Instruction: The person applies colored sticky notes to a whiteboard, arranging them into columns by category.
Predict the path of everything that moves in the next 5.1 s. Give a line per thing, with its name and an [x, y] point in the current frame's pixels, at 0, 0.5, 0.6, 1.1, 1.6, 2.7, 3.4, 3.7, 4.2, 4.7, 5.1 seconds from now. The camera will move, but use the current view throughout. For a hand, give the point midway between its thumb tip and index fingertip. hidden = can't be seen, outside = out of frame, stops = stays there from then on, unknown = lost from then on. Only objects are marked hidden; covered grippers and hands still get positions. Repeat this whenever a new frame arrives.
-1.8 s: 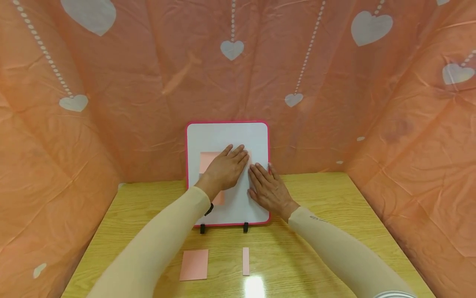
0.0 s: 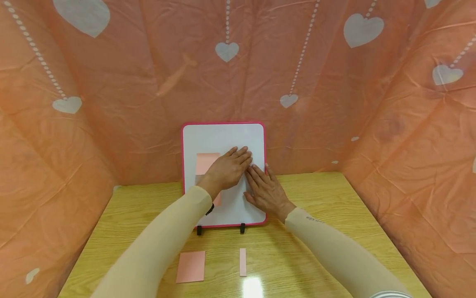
left hand: [244, 165] [239, 165] [239, 165] [238, 174] [239, 201] [237, 266] stops
right hand: [243, 182] [243, 183] [243, 183] [244, 191] [245, 203] [246, 254] [244, 260] [240, 268] stops

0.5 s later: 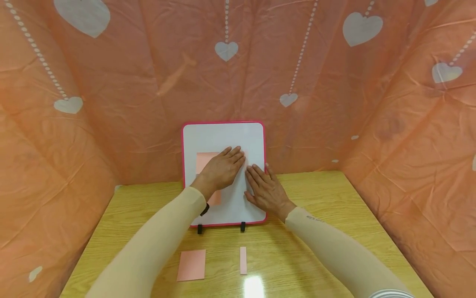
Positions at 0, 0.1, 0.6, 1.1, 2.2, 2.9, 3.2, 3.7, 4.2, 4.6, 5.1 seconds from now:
left hand: [239, 164] [239, 164] [238, 173] [239, 199] [237, 264] stops
right hand: [243, 182] [243, 183] [244, 190] [246, 202] [246, 253] [244, 259] [240, 267] [239, 270] [239, 270] [239, 269] [239, 266]

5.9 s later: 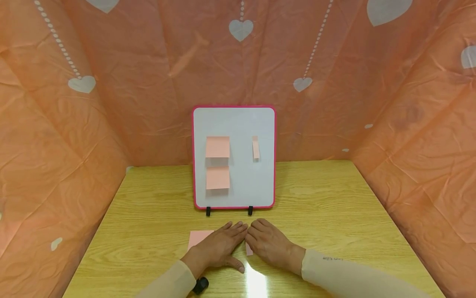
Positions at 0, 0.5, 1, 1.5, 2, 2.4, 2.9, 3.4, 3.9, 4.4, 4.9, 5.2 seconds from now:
narrow pink sticky note: [248, 244] [248, 244] [249, 243] [248, 238] [250, 235] [250, 228] [252, 210] [256, 182] [257, 175] stops
right hand: [246, 241] [247, 240] [250, 241] [249, 239] [249, 232] [250, 223] [252, 210] [255, 184] [255, 177] [255, 176] [255, 178] [253, 180]

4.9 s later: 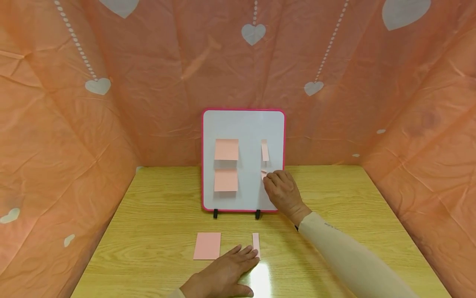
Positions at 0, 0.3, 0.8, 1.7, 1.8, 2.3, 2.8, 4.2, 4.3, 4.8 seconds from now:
left hand: [255, 275] [255, 275] [254, 275] [256, 268] [256, 261] [254, 204] [260, 191] [263, 183] [263, 183] [256, 183]
right hand: [263, 181] [261, 183] [259, 187] [259, 196] stops

